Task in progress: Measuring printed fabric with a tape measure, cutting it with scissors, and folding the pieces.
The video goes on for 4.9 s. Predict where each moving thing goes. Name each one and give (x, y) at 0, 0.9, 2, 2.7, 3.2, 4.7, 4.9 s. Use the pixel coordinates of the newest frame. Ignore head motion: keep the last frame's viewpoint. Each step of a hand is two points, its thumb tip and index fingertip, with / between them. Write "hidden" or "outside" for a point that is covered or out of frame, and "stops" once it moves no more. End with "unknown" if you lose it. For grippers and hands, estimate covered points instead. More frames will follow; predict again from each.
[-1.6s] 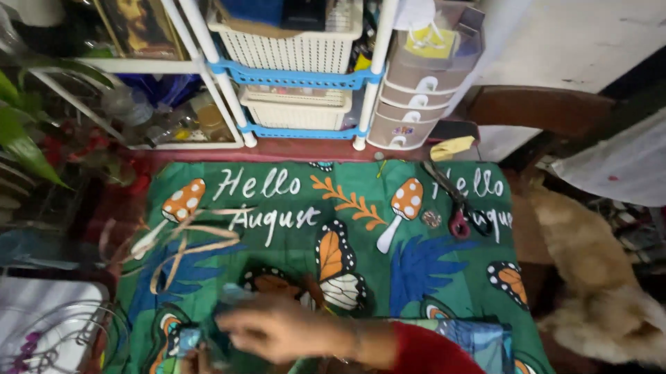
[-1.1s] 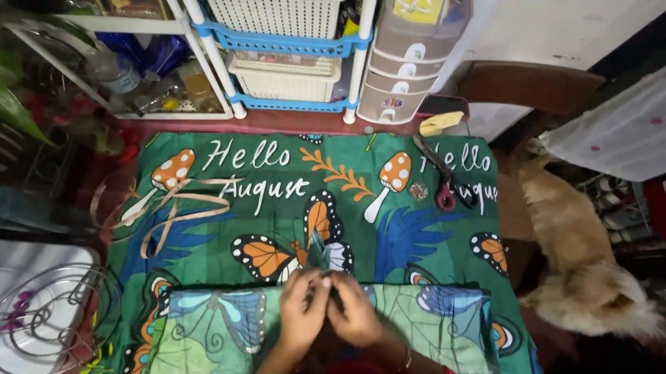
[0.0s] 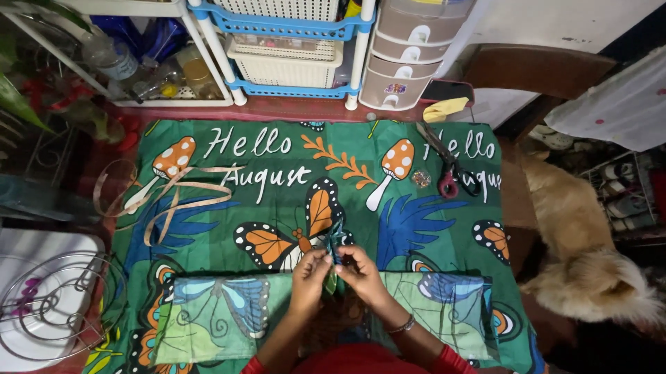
small green butterfly-print fabric piece: (333, 252) (329, 238) (329, 238) (327, 239) (330, 238) (330, 248) (330, 245)
left hand: (332, 260)/(332, 255) (285, 207)/(285, 206) (287, 238)/(278, 230) (277, 313)/(283, 310) (282, 352)/(283, 340) (289, 263)/(279, 257) (283, 248)/(279, 239)
right hand: (336, 266)/(338, 249) (375, 213)/(377, 203) (374, 231)/(374, 216) (348, 249)/(343, 232) (397, 319)/(395, 318) (376, 270)/(376, 257) (370, 261)/(378, 242)

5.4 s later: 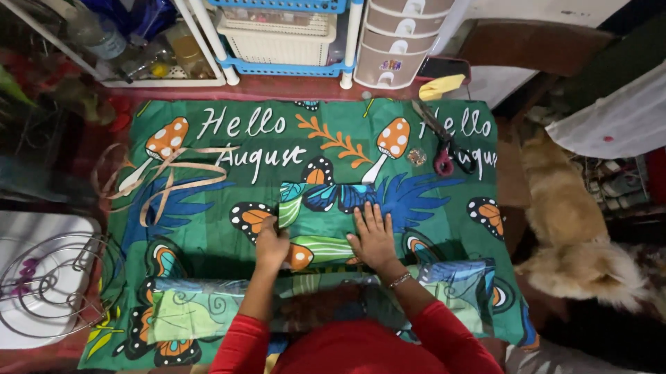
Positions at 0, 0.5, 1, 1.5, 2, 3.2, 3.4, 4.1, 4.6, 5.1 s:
long folded butterfly-print fabric panel: (323, 299) (323, 299) (323, 299) (323, 299) (323, 299) (323, 299) (323, 299) (315, 284) (312, 289) (325, 288)
left hand: (285, 227)/(275, 217) (285, 233)/(277, 220) (282, 233)/(275, 221) (282, 233)/(275, 217) (299, 228)/(291, 201) (324, 228)/(311, 196) (325, 228)/(312, 194) (192, 286)/(183, 284) (176, 299)/(171, 305) (151, 321)/(148, 312)
right hand: (346, 233)/(354, 207) (345, 235)/(352, 207) (345, 234)/(352, 206) (344, 233)/(352, 206) (343, 234)/(352, 205) (365, 193)/(378, 168) (399, 171)/(406, 142) (471, 270)/(474, 267) (491, 320)/(494, 322) (509, 266)/(518, 262)

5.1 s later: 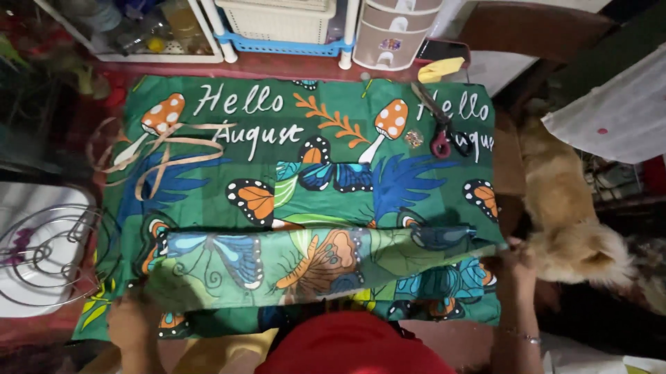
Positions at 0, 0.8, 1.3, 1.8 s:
long folded butterfly-print fabric panel: (317, 266) (309, 224) (306, 224) (307, 271)
left hand: (144, 296)/(141, 287) (176, 172)/(168, 170) (158, 196)/(152, 198) (124, 305)/(126, 308)
right hand: (500, 245)/(508, 241) (455, 153)/(458, 151) (469, 167)/(469, 168) (475, 304)/(476, 298)

